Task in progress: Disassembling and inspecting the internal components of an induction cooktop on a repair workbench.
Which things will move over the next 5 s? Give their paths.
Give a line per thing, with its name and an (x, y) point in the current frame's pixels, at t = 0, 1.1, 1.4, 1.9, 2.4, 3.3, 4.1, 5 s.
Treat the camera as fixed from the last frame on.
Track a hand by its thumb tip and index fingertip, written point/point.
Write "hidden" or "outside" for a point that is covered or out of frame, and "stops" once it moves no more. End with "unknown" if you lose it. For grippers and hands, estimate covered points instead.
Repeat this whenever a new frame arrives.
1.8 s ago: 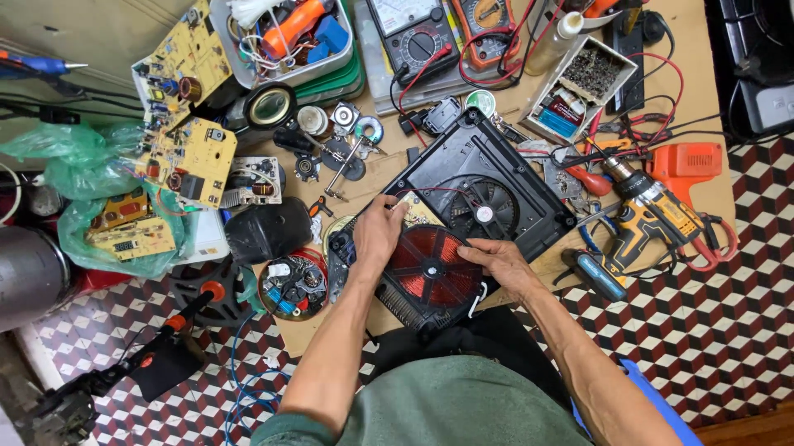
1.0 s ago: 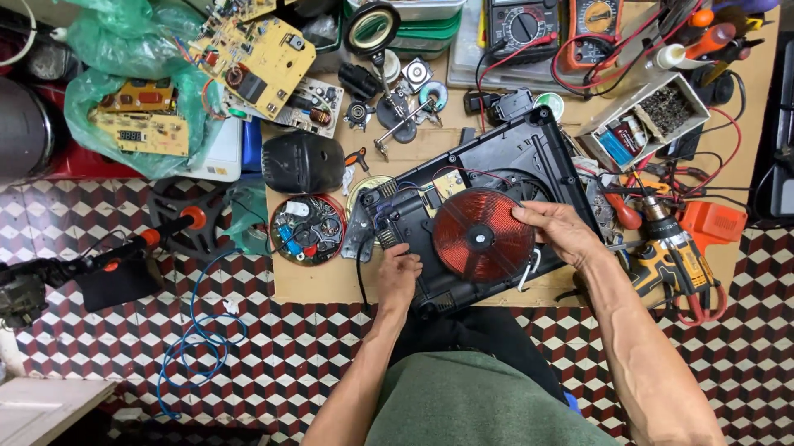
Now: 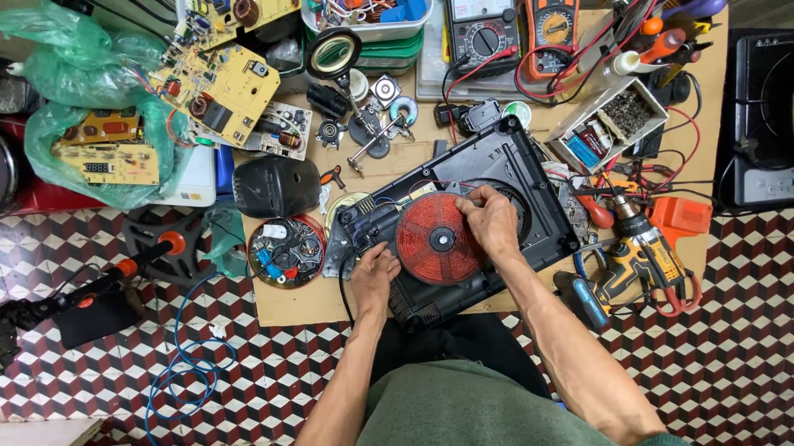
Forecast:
round copper induction coil: (442, 239) (439, 242) (439, 242) (438, 244) (391, 232) (437, 239) (398, 226) (390, 252)
left hand: (387, 253)/(385, 244) (383, 255)/(385, 243) (383, 254)/(385, 241) (383, 254)/(389, 239) (329, 238)/(340, 222) (387, 222)/(399, 209) (347, 191)/(349, 178) (383, 240)/(390, 228)
right hand: (457, 200)/(469, 203) (498, 288)/(496, 281) (483, 287)/(483, 279) (462, 289)/(467, 281) (488, 299)/(476, 300) (486, 257)/(501, 216) (442, 255)/(444, 243) (413, 313)/(416, 295)

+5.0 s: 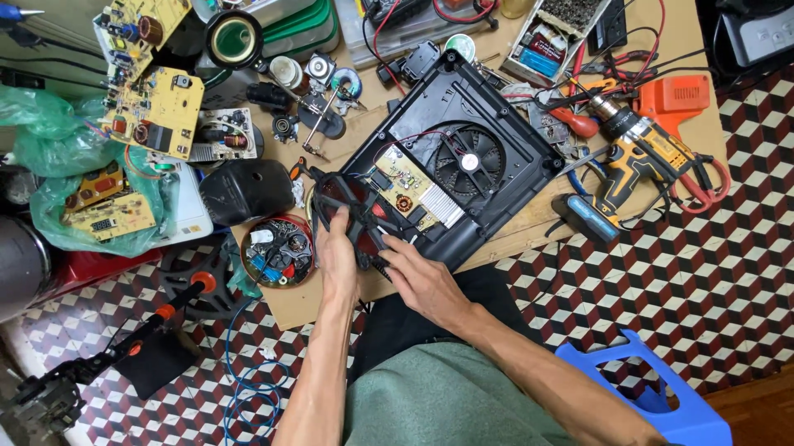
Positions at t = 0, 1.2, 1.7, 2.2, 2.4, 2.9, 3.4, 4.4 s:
round copper induction coil: (350, 221) (357, 206) (359, 189) (395, 189) (388, 198) (382, 193) (374, 198) (361, 228)
left hand: (340, 211)/(348, 201) (342, 190)/(347, 180) (360, 160)/(331, 150) (373, 146)/(330, 153) (361, 218)/(350, 207) (400, 261)/(394, 247) (419, 253)/(420, 244) (381, 267)/(392, 260)
right hand: (389, 272)/(385, 254) (440, 226)/(430, 224) (446, 231)/(454, 205) (420, 199)/(435, 204) (420, 193)/(414, 193) (416, 179)/(416, 186) (406, 177)/(408, 182) (372, 189)/(372, 198)

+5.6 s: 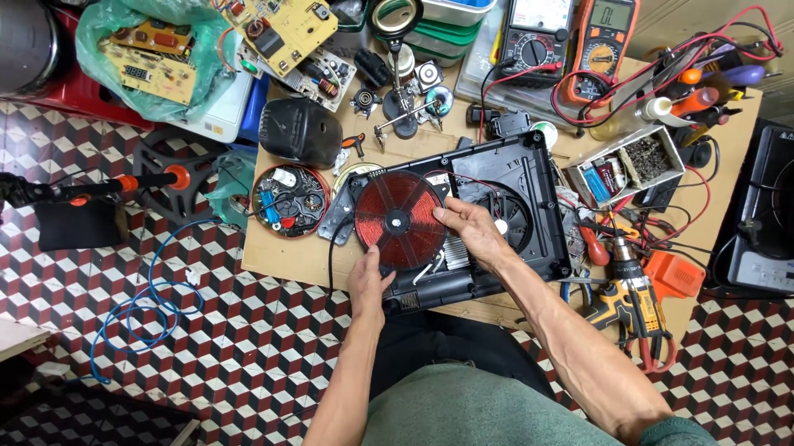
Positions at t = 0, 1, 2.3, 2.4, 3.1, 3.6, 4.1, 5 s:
round copper induction coil: (397, 221) (410, 203) (412, 212) (410, 210) (407, 212) (399, 227) (389, 214) (373, 213)
left hand: (371, 249)/(382, 250) (382, 151)/(382, 179) (396, 158)/(390, 176) (393, 157)/(389, 177) (383, 151)/(376, 178) (367, 178)/(377, 183) (350, 170)/(365, 176) (333, 176)/(347, 177)
right hand: (436, 212)/(424, 203) (447, 193)/(448, 175) (437, 185)/(431, 178) (440, 179)/(431, 171) (444, 242)/(445, 231) (471, 217)/(454, 221) (476, 202)/(452, 199) (457, 221)/(454, 219)

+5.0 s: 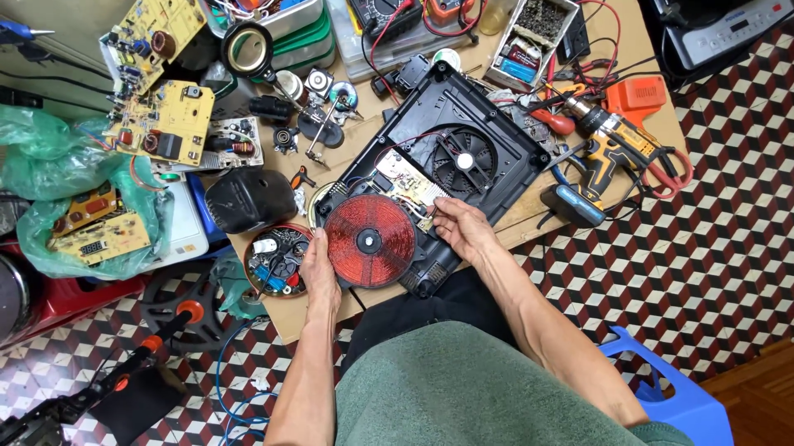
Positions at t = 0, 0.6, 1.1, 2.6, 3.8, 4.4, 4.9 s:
left hand: (318, 233)/(330, 226) (335, 237)/(313, 231) (429, 236)/(424, 229) (433, 233)/(430, 233) (441, 235)/(431, 240) (437, 230)/(432, 240) (437, 230)/(428, 240)
right hand: (441, 200)/(437, 200) (435, 222)/(436, 229) (433, 222)/(434, 227) (453, 220)/(453, 220) (444, 223)/(444, 223) (442, 227)/(440, 219) (457, 236)/(449, 222)

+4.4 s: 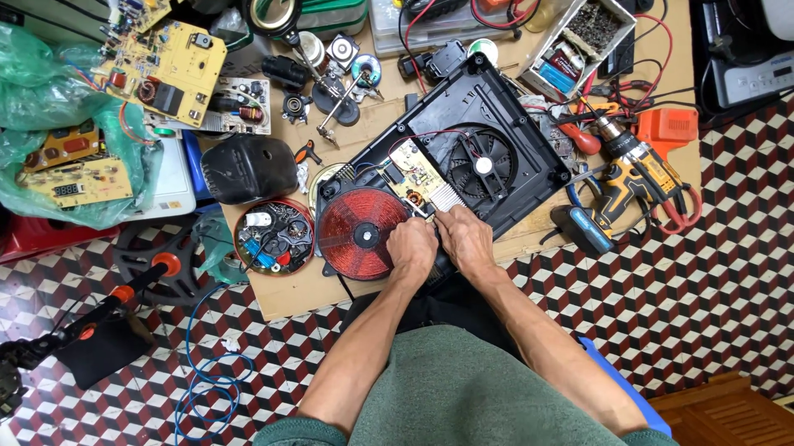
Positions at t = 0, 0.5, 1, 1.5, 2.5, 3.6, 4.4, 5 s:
yellow and black cordless drill: (633, 170) (633, 170) (633, 170) (633, 170) (633, 170) (629, 273) (522, 270) (517, 267)
left hand: (432, 224)/(425, 232) (432, 224)/(421, 232) (433, 225)/(420, 231) (434, 224)/(418, 231) (427, 220)/(409, 225) (431, 218)/(421, 238) stops
right hand: (438, 223)/(438, 214) (453, 235)/(447, 219) (448, 239)/(441, 220) (445, 241)/(440, 217) (533, 215)/(542, 202) (603, 279)/(606, 252) (494, 288)/(488, 280) (492, 286)/(487, 279)

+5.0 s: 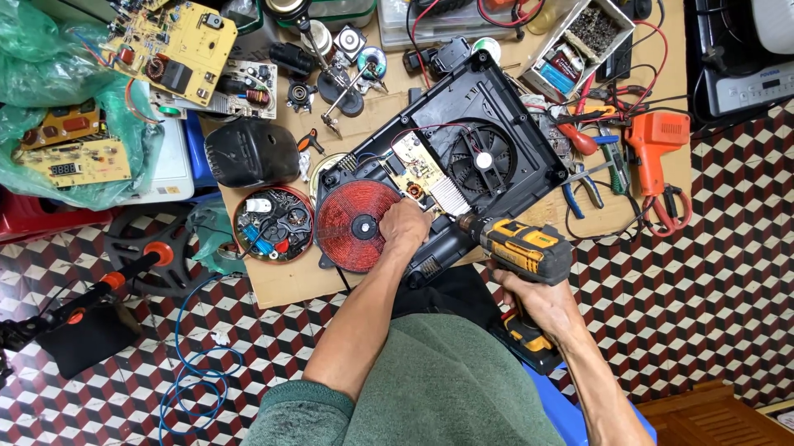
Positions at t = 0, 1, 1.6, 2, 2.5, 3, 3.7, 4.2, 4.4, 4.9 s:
yellow and black cordless drill: (521, 256) (481, 237) (483, 239) (481, 236) (482, 232) (481, 233) (599, 242) (621, 228) (637, 207) (657, 206)
left hand: (433, 212)/(423, 230) (423, 230)/(422, 236) (425, 238)/(426, 238) (425, 237)/(426, 235) (424, 239)/(426, 236) (423, 238)/(426, 239) (422, 242)/(416, 212) (490, 206)/(487, 199) (500, 212)/(495, 206) (505, 216)/(502, 209)
right hand: (496, 274)/(491, 268) (470, 263)/(473, 239) (469, 265)/(472, 240) (475, 260)/(477, 234) (488, 264)/(494, 232) (514, 257)/(470, 195) (567, 269)/(572, 233) (585, 252)/(586, 241) (601, 234)/(599, 224) (615, 229)/(612, 224)

